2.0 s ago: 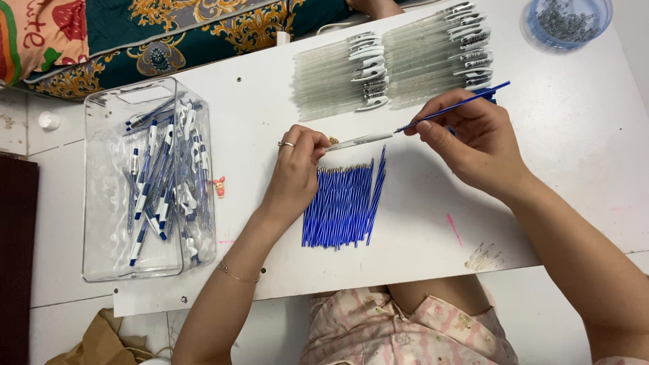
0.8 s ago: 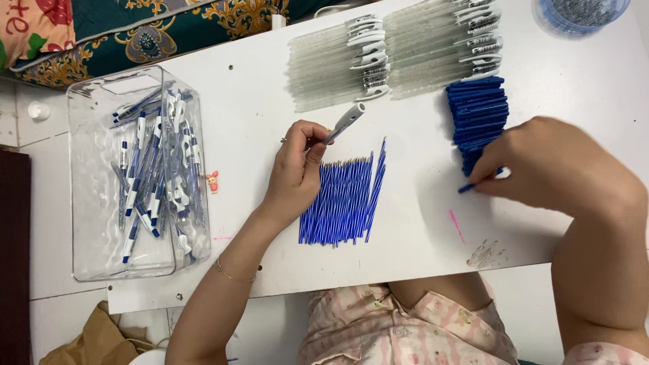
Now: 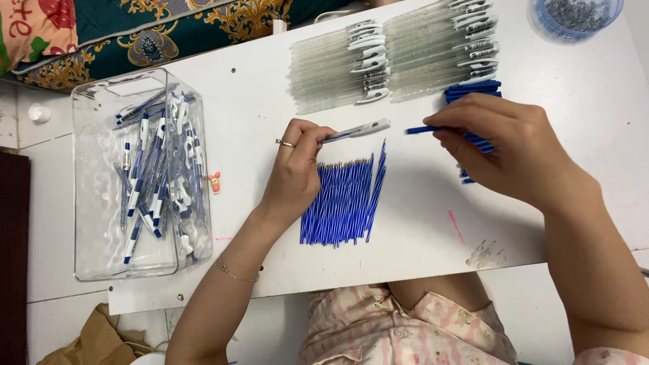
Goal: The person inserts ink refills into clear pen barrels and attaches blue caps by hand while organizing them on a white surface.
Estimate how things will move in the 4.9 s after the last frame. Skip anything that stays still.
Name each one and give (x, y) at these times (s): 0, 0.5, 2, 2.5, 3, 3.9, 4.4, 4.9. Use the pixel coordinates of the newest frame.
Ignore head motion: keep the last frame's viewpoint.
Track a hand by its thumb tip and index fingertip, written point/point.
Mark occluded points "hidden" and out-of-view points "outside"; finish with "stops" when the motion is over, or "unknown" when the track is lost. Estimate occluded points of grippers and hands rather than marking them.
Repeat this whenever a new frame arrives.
clear pen barrel with white clip: (351, 133) (353, 134) (357, 141) (364, 150) (192, 95) hidden hidden hidden
blue ink refill: (343, 135) (344, 135) (347, 142) (354, 151) hidden hidden hidden hidden
blue pen cap: (427, 129) (418, 129) (408, 139) (409, 149) (200, 51) hidden hidden hidden
round blue tub of springs: (577, 13) (577, 13) (577, 13) (577, 13) (574, 3) (563, 31) stops
left hand: (303, 154)/(334, 136) (299, 146)/(327, 130) (306, 141)/(327, 133) (318, 147)/(333, 138) (189, 138)/(195, 115) (171, 175)/(156, 158) (173, 173)/(161, 155) (179, 171)/(165, 153)
right hand: (443, 130)/(431, 121) (444, 126)/(433, 123) (434, 136)/(417, 139) (417, 144)/(403, 131) (581, 13)/outside (562, 31)/(567, 23) (558, 37)/(571, 18) (567, 32)/(564, 27)

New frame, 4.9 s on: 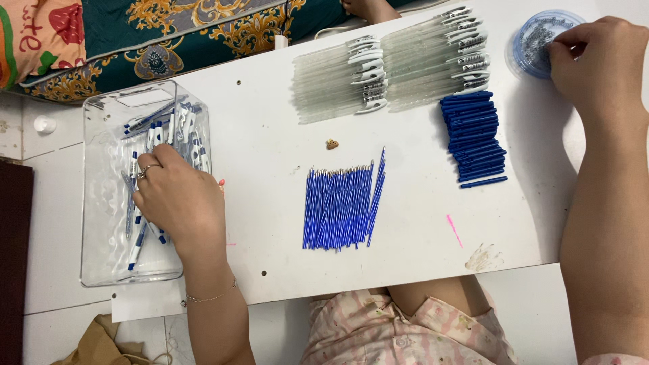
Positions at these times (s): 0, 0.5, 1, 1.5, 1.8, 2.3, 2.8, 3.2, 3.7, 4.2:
left hand: (183, 179)/(170, 162) (184, 179)/(172, 163) (183, 180)/(172, 163) (258, 145)/(256, 132) (392, 229)/(385, 232) (388, 228)/(376, 232) (389, 229)/(376, 228) (388, 234)/(378, 223) stops
right hand: (554, 46)/(552, 41) (567, 32)/(563, 27) (572, 35)/(564, 28) (447, 96)/(432, 91) (364, 135)/(357, 136) (362, 129)/(358, 126) (380, 119)/(376, 115) (403, 133)/(396, 136) (397, 133)/(389, 138) (397, 141)/(388, 146)

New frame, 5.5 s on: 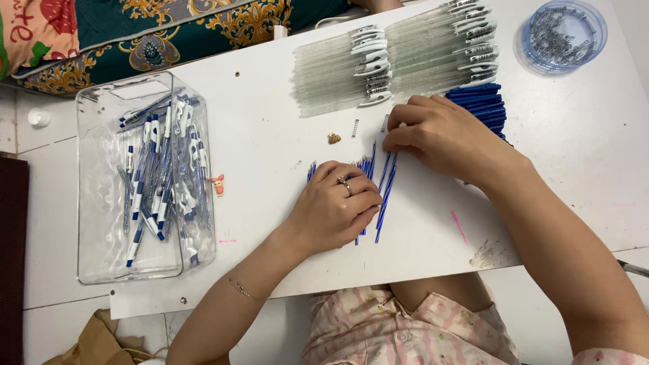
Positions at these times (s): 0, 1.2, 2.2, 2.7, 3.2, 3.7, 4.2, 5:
blue ink refill: (383, 176) (462, 64) (458, 70) (446, 90) (322, 127) (328, 127) (326, 110) (331, 116)
clear pen barrel with white clip: (350, 108) (342, 114) (350, 121) (361, 132) (317, 116) (325, 112) (327, 97) (339, 110)
blue pen cap: hidden (480, 180) hidden hidden (483, 180) (457, 193) (398, 208) (402, 232)
left hand: (376, 205)/(375, 202) (305, 130)/(305, 129) (305, 133)/(321, 136) (327, 143)/(342, 148) (316, 135)/(330, 154) (318, 134)/(332, 156) (319, 134)/(327, 131) (313, 130)/(325, 122)
right hand: (389, 146)/(395, 148) (420, 99)/(414, 92) (412, 98)/(406, 92) (399, 124)/(392, 107) (507, 182)/(495, 196) (473, 189)/(478, 199) (427, 198)/(421, 194) (430, 228)/(427, 215)

